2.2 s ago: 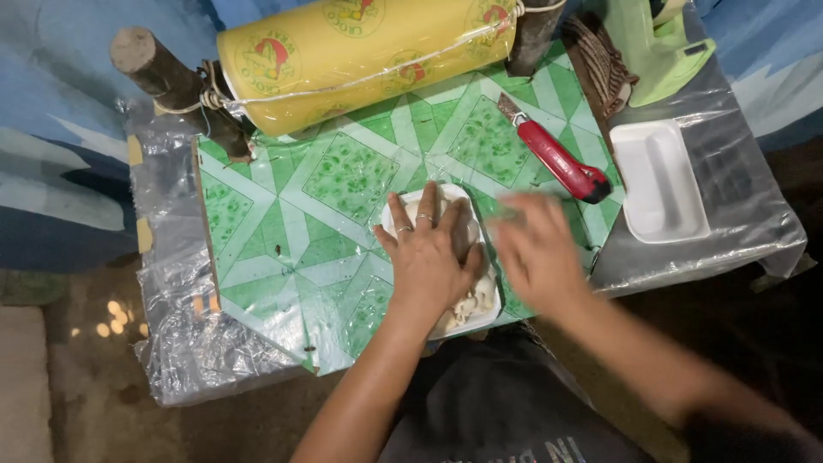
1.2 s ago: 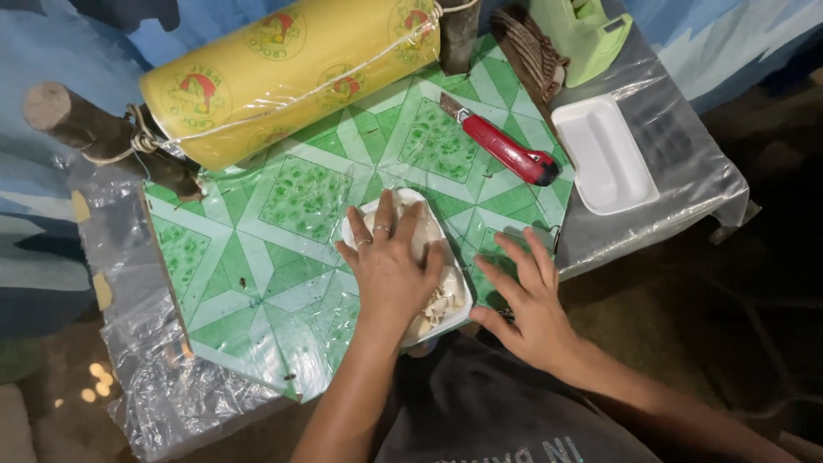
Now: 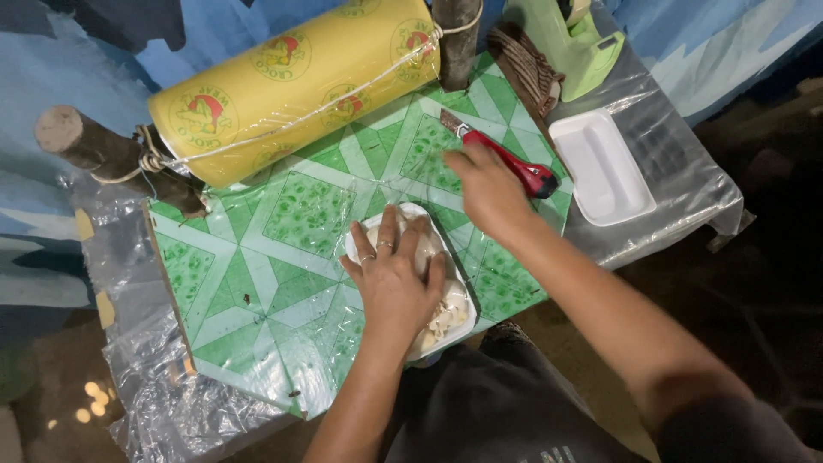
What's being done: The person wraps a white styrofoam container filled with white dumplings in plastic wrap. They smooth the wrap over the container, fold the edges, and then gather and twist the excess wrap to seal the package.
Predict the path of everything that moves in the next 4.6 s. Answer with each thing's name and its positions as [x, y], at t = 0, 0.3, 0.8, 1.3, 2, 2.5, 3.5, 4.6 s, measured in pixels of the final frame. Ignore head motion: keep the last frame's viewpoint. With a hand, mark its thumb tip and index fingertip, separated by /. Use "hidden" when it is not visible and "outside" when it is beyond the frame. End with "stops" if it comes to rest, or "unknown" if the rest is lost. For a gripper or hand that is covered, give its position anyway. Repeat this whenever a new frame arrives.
white foam tray of dumplings: [413, 282] [413, 282] [413, 282] [413, 282] [413, 282] [413, 282] [413, 282] [503, 357]
clear plastic wrap sheet: [399, 280] [399, 277] [403, 277] [403, 280] [402, 279] [401, 275] [394, 285] [497, 345]
red utility knife: [502, 156] [499, 133] [507, 158] stops
left hand: [439, 259]/[422, 221] [438, 260]/[421, 221] [437, 260]/[422, 221] [439, 259]/[421, 221] [440, 260]/[423, 222] [441, 258]/[421, 219] [428, 248]/[422, 220] [528, 353]/[510, 288]
right hand: [459, 176]/[442, 158] [424, 135]/[418, 133] [473, 260]/[479, 264] [472, 256]/[474, 269] [459, 263]/[455, 248] [435, 144]/[445, 126] [416, 310]/[432, 232] [533, 321]/[485, 311]

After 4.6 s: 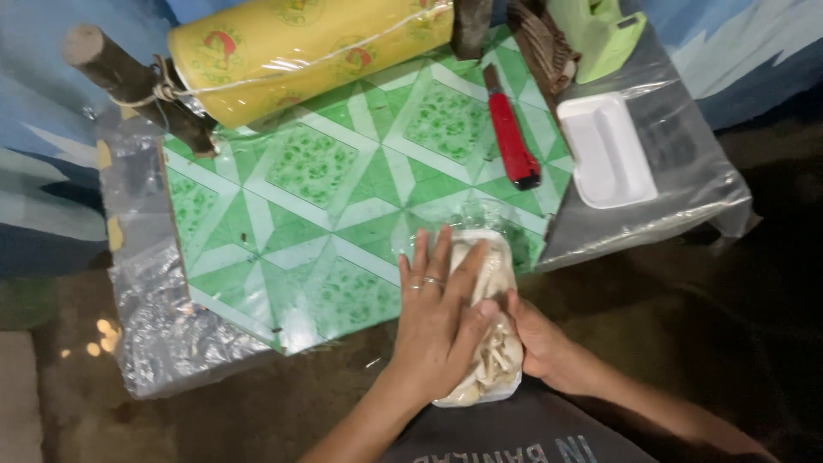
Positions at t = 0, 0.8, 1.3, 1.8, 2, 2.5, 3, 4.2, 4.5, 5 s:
white foam tray of dumplings: [476, 318] [669, 396] [692, 417] [670, 409] [648, 403] [606, 377] [517, 319] [368, 230] [374, 240] [364, 237]
clear plastic wrap sheet: [469, 302] [675, 386] [710, 413] [692, 407] [670, 397] [622, 369] [521, 303] [361, 230] [363, 240] [352, 238]
left hand: [489, 300]/[483, 241] [639, 317]/[625, 305] [637, 352]/[643, 375] [616, 345]/[618, 361] [618, 346]/[625, 364] [588, 325]/[589, 332] [484, 260]/[488, 270] [383, 182]/[368, 171] [379, 202]/[384, 190] [382, 195]/[399, 184]
right hand: [510, 289]/[469, 279] [756, 425]/[666, 364] outside/[682, 391] [761, 454]/[662, 382] [735, 434]/[641, 365] [630, 415]/[625, 336] [552, 271]/[516, 244] [471, 226]/[398, 237] [459, 293]/[450, 289] [429, 214]/[432, 210]

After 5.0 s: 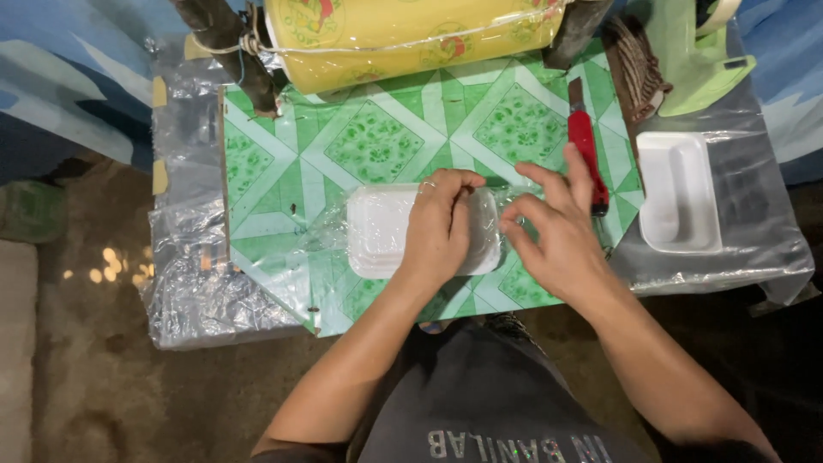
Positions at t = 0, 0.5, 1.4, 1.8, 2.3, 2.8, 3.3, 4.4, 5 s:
left hand: [461, 193]/[482, 186] [451, 200]/[469, 191] [482, 205]/[484, 188] [487, 212]/[487, 191] [479, 248]/[472, 252] [483, 211]/[474, 239] [484, 228]/[472, 236] [442, 199]/[448, 195] [311, 230]/[302, 221]
right hand: [503, 223]/[507, 218] [543, 392]/[534, 353] [537, 242]/[543, 246] [528, 232]/[519, 183] [578, 271]/[559, 290] [520, 293]/[522, 290] [589, 237]/[561, 265] [555, 234]/[564, 237] [432, 308]/[429, 217]

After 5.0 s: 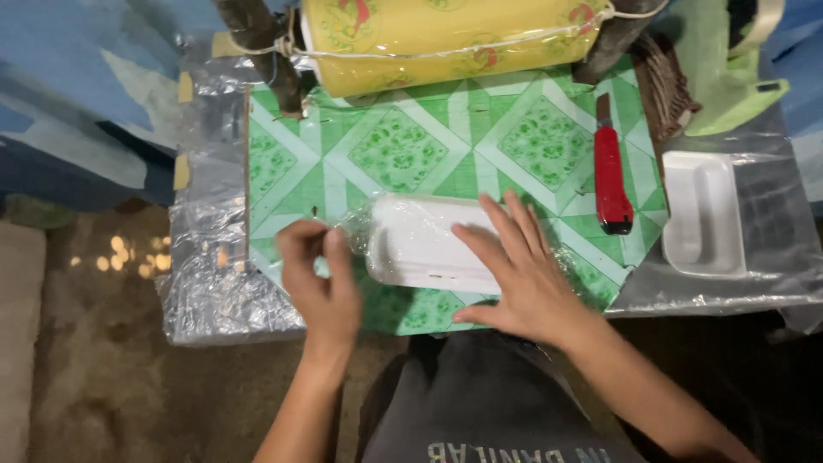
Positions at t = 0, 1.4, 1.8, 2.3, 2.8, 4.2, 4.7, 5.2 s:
white foam tray of dumplings: [445, 246] [473, 266] stops
clear plastic wrap sheet: [445, 247] [468, 272] [465, 272] [466, 271] [464, 270] [452, 275] stops
left hand: [337, 234]/[328, 226] outside [392, 294]/[384, 249] [392, 287]/[387, 244] [331, 258]/[324, 233] [351, 215]/[362, 213] [357, 221]/[334, 234] [339, 232]/[345, 222]
right hand: [451, 319]/[454, 227] [436, 347]/[429, 213] [446, 345]/[441, 206] [443, 349]/[436, 209] [441, 344]/[431, 208] [449, 338]/[440, 205] [431, 272]/[439, 195] [438, 242]/[423, 204]

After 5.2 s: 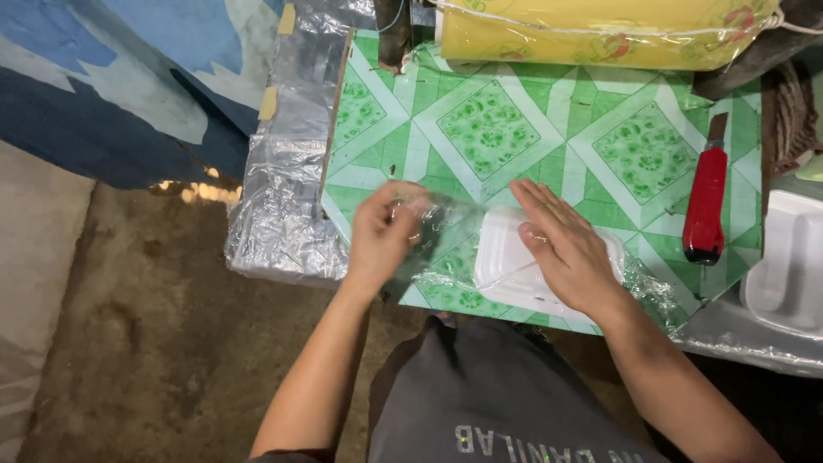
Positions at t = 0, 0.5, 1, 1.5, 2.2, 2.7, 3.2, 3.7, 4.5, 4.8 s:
left hand: [428, 197]/[435, 188] [372, 209]/[392, 203] [347, 205]/[361, 229] [367, 226]/[356, 258] [420, 267]/[391, 261] [304, 247]/[296, 243] [414, 274]/[432, 259] [420, 286]/[422, 259] [458, 299]/[478, 261] [384, 269]/[378, 258]
right hand: [523, 230]/[512, 188] [509, 243]/[495, 199] [508, 245]/[495, 200] [502, 253]/[499, 198] [488, 310]/[504, 198] [490, 306]/[506, 194] stops

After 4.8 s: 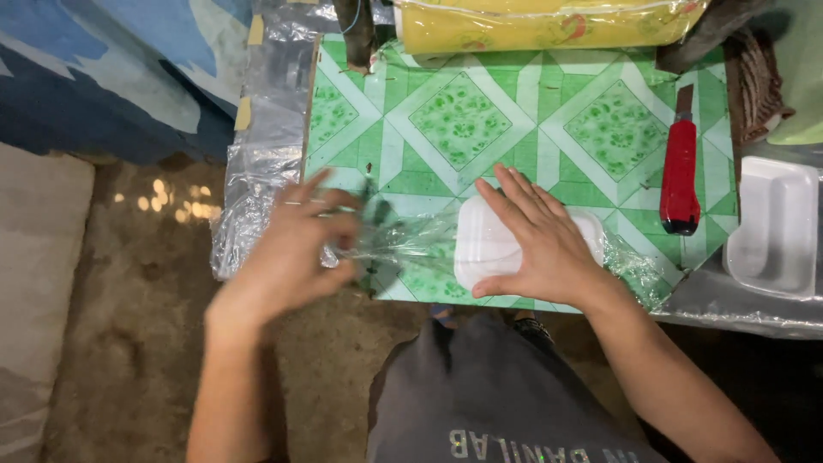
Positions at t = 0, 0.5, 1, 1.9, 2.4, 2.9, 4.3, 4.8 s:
left hand: [361, 268]/[354, 258] [452, 287]/[457, 255] [380, 266]/[383, 271] [383, 245]/[389, 246] [375, 244]/[372, 238] [383, 250]/[362, 212] [365, 227]/[371, 230] [333, 206]/[353, 203]
right hand: [474, 295]/[480, 184] [469, 310]/[475, 187] [474, 317]/[476, 188] [410, 254]/[415, 256] [427, 235]/[437, 243] [428, 233]/[427, 211] [460, 208]/[435, 169] [498, 248]/[484, 238]

